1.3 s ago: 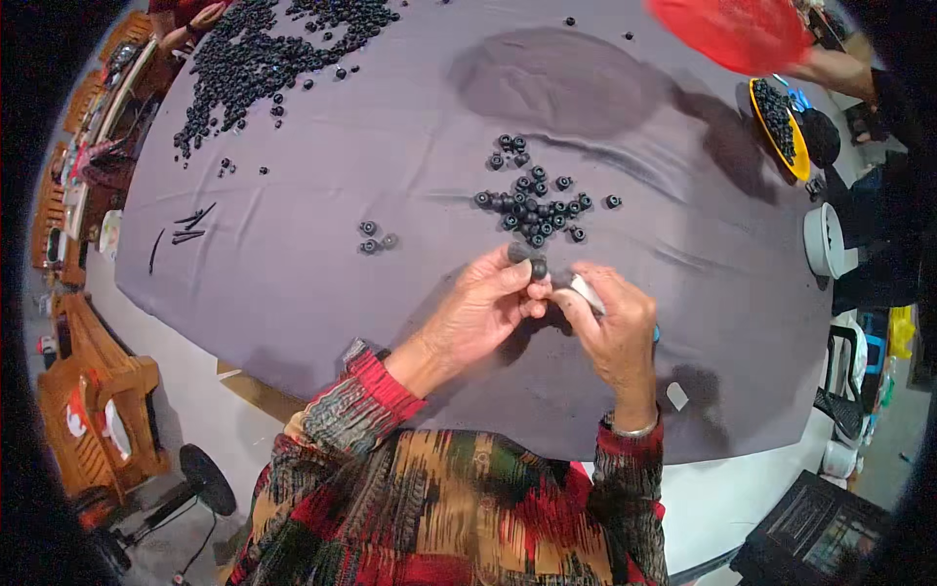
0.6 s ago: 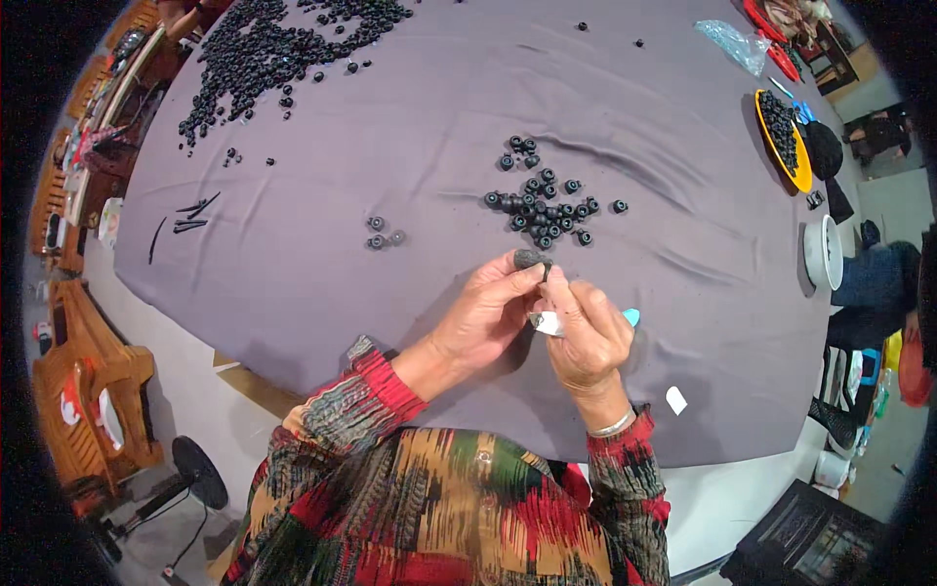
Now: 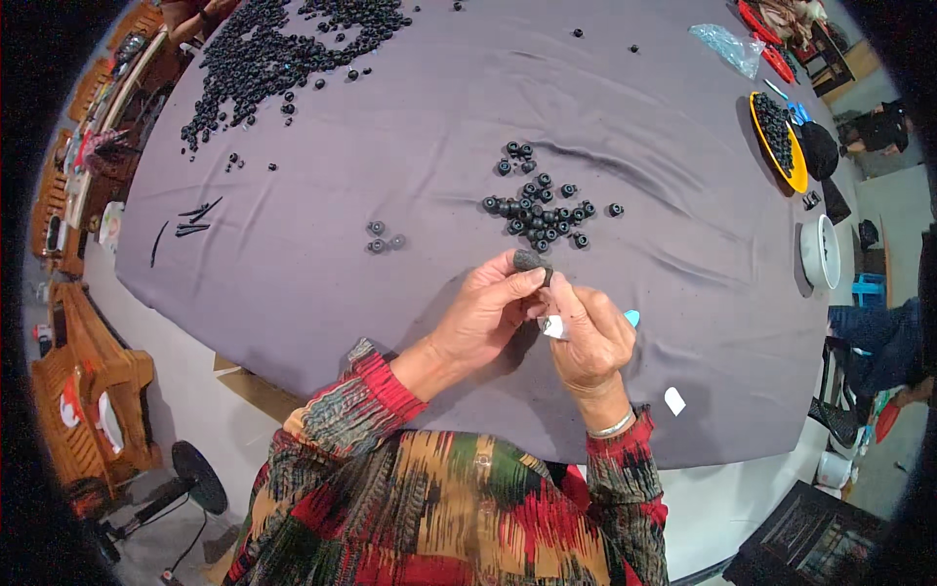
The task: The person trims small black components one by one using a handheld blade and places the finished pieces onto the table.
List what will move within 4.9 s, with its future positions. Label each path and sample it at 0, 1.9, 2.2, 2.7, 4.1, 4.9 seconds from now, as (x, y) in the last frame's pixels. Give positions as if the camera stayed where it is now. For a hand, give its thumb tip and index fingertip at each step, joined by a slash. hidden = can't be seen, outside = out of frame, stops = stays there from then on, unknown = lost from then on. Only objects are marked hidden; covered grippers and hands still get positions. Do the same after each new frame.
white craft knife with turquoise end: (565, 325) (585, 310) (580, 305) (555, 316) (579, 312) (576, 315)
small black round component: (546, 275) (549, 278) (542, 273) (533, 261) (399, 223) (399, 223)
small black round component: hidden hidden hidden hidden (533, 261) (552, 288)
left hand: (535, 270)/(540, 269) (534, 273)/(545, 276) (527, 264)/(538, 266) (517, 260)/(520, 260) (520, 255)/(535, 243) (546, 283)/(556, 271)

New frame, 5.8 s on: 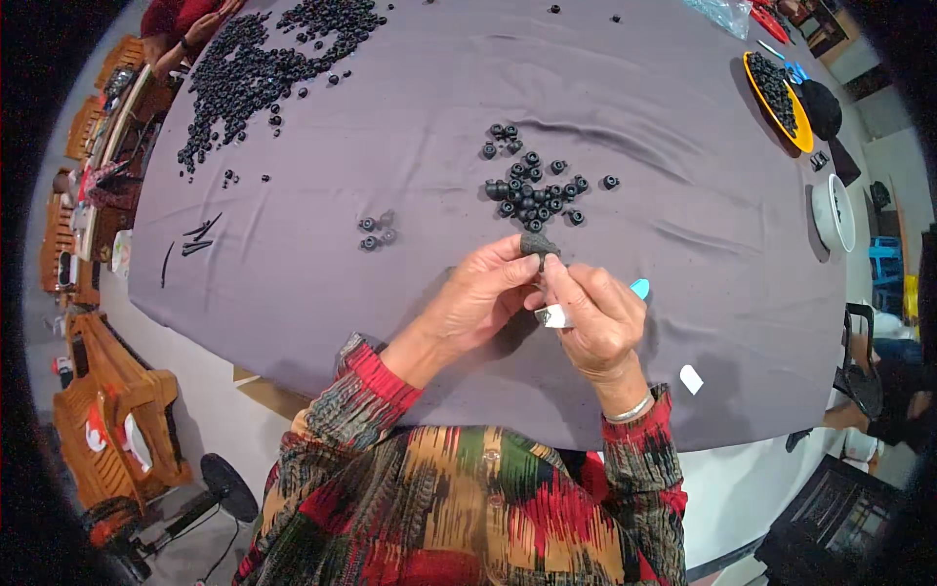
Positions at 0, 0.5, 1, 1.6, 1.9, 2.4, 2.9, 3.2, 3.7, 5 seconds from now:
white craft knife with turquoise end: (567, 312) (583, 304) (578, 290) (578, 292) (577, 291) (578, 292) (577, 293) (578, 295) (577, 294) (556, 292)
left hand: (535, 258)/(545, 257) (525, 252)/(533, 249) (516, 249)/(526, 247) (519, 253)/(530, 250) (517, 252)/(527, 252) (519, 255)/(527, 252) (518, 259)/(526, 257) (519, 262)/(526, 259) (528, 268)/(532, 265) (403, 219)/(399, 214)
right hand: (550, 285)/(549, 261) (551, 285)/(572, 249) (554, 286)/(552, 256) (556, 287)/(552, 260) (548, 286)/(553, 260) (546, 291)/(551, 262) (546, 295)/(551, 267) (551, 293)/(550, 266) (545, 280)/(546, 263) (537, 283)/(545, 283)

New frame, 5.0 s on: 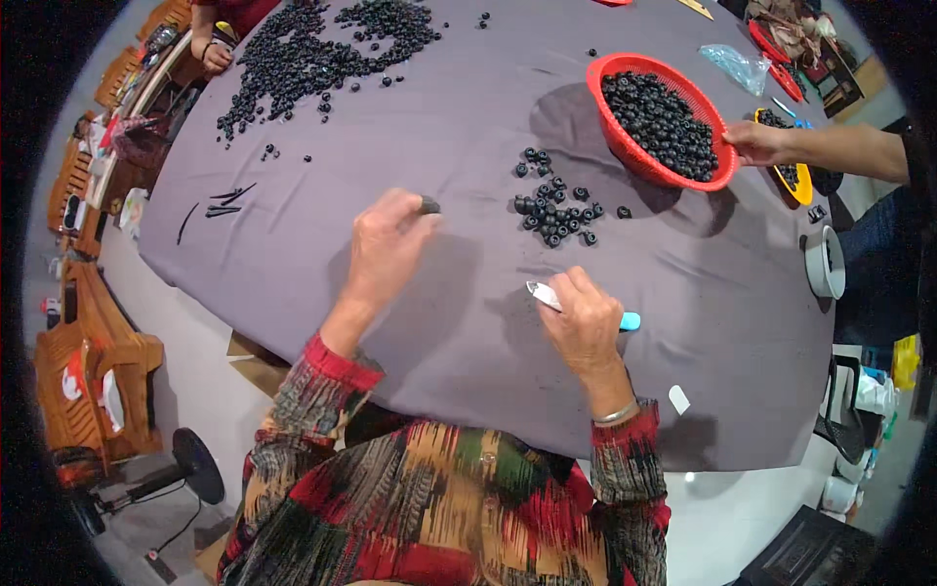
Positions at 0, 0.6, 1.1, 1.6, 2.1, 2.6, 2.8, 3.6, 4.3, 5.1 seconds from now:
white craft knife with turquoise end: (564, 303) (575, 295) (590, 294) (573, 315) (573, 325) (575, 298) (581, 299) (576, 306) (582, 293) (566, 313)
small black round component: hidden hidden (533, 229) (546, 281) (549, 283) (541, 271) (542, 272) (540, 281) (547, 277) (551, 270)
left hand: (436, 217)/(433, 212) (524, 232)/(522, 213) (522, 235)/(524, 226) (540, 269)/(553, 276) (545, 279)/(554, 274) (530, 266)/(537, 262) (534, 265)/(543, 262) (529, 276)/(535, 272) (537, 275)/(539, 273) (543, 265)/(546, 268)
right hand: (547, 293)/(555, 293) (559, 286)/(571, 290) (574, 283)/(579, 264) (546, 297)/(555, 270) (551, 301)/(555, 279) (552, 300)/(567, 268) (559, 295)/(563, 269) (552, 301)/(556, 281) (563, 283)/(565, 280) (553, 285)/(556, 263)

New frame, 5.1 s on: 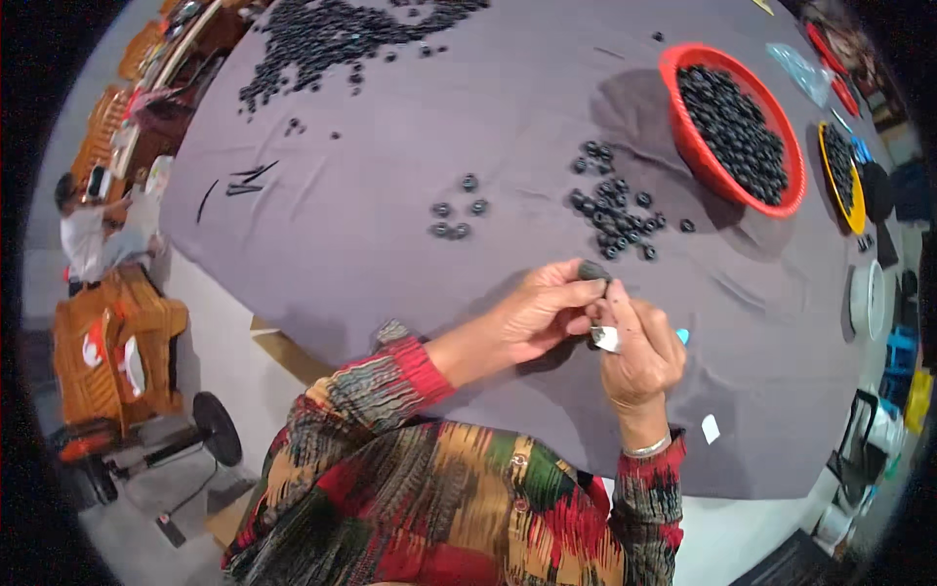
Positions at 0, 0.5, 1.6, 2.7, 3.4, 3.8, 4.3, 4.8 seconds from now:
white craft knife with turquoise end: (616, 338) (638, 312) (664, 304) (634, 345) (635, 344) (635, 329) stops
small black round component: hidden hidden (607, 244) (611, 311) (606, 300) (595, 294) stops
left hand: (597, 280)/(600, 283) (475, 195)/(468, 181) (594, 253)/(600, 235) (609, 288)/(625, 286) (596, 292)/(605, 278) (586, 277)/(601, 275) (585, 282)/(596, 279) (588, 283)/(593, 284)
right hand: (605, 303)/(613, 283) (630, 294)/(631, 288) (655, 286)/(662, 278) (600, 322)/(619, 295) (603, 328)/(629, 299) (611, 325)/(624, 296) (610, 322)/(619, 295) (609, 324)/(616, 298)

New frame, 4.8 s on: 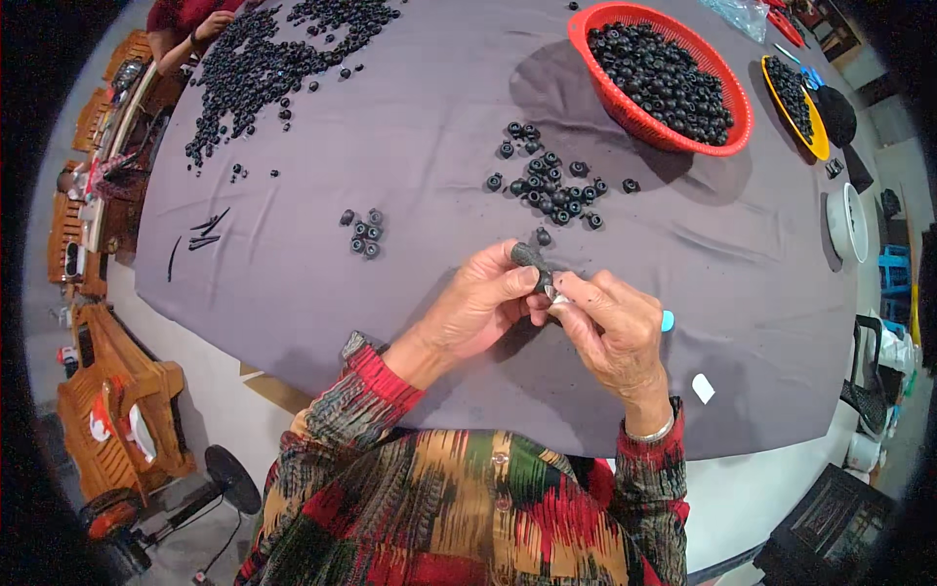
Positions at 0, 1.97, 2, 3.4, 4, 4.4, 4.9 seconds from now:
white craft knife with turquoise end: (589, 306) (578, 298) (577, 296) (573, 305) (582, 313) (586, 325) (589, 340)
left hand: (530, 265)/(537, 266) (417, 239)/(419, 237) (404, 236)/(404, 233) (545, 260)/(555, 250) (553, 280)/(571, 259) (545, 284)/(563, 265) (538, 273)/(547, 264)
right hand: (565, 303)/(563, 275) (557, 282)/(563, 280) (561, 281)/(566, 281) (542, 292)/(560, 267) (556, 299)/(563, 274) (555, 304)/(560, 277) (557, 312)/(570, 282)

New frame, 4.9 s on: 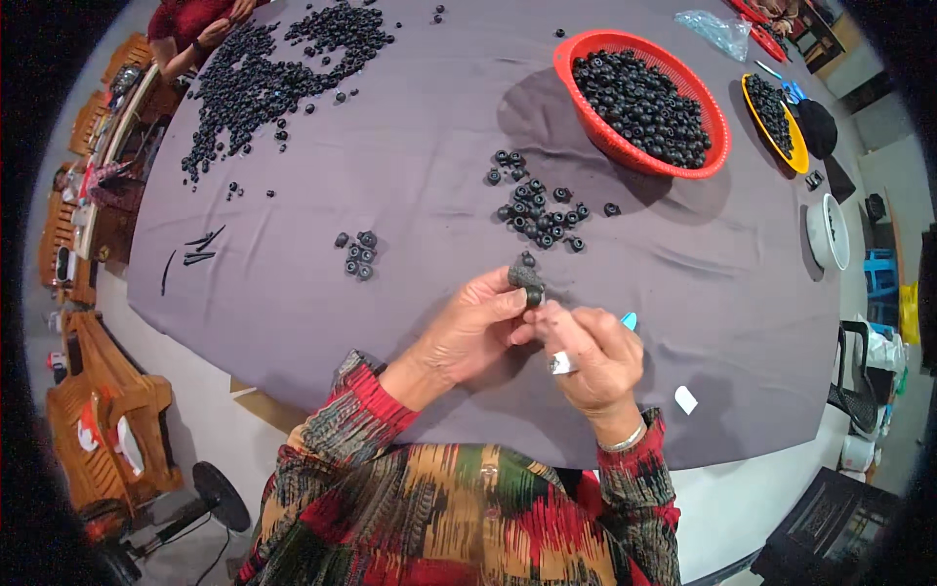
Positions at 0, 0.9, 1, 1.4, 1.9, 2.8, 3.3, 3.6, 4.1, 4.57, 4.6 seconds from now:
white craft knife with turquoise end: (572, 356) (573, 327) (572, 328) (573, 328) (570, 323) (557, 335) (576, 312) (601, 292) (616, 288) (573, 334) (565, 338)
small black round component: (533, 296) (532, 302) (532, 303) (531, 304) (534, 301) (536, 292) (405, 241) (400, 235) (391, 226) stops
small black round component: (527, 259) (527, 259) (527, 259) (527, 259) (527, 259) (527, 259) (527, 259) (527, 259) (535, 257) (536, 312) (537, 316)
left hand: (524, 294)/(532, 286) (516, 295)/(523, 290) (516, 294)/(524, 288) (517, 295)/(527, 293) (521, 299)/(528, 294) (529, 286)/(534, 289) (399, 239)/(400, 238) (350, 234)/(344, 227) (527, 264)/(528, 247) (531, 310)/(538, 256) (530, 314)/(536, 262)
right hand: (542, 330)/(553, 302) (545, 328)/(548, 301) (545, 325)/(548, 300) (547, 324)/(547, 300) (541, 319)/(543, 301) (547, 315)/(544, 285) (566, 303)/(564, 291) (583, 278)/(594, 274) (598, 267)/(611, 263) (546, 322)/(546, 291) (541, 327)/(540, 295)

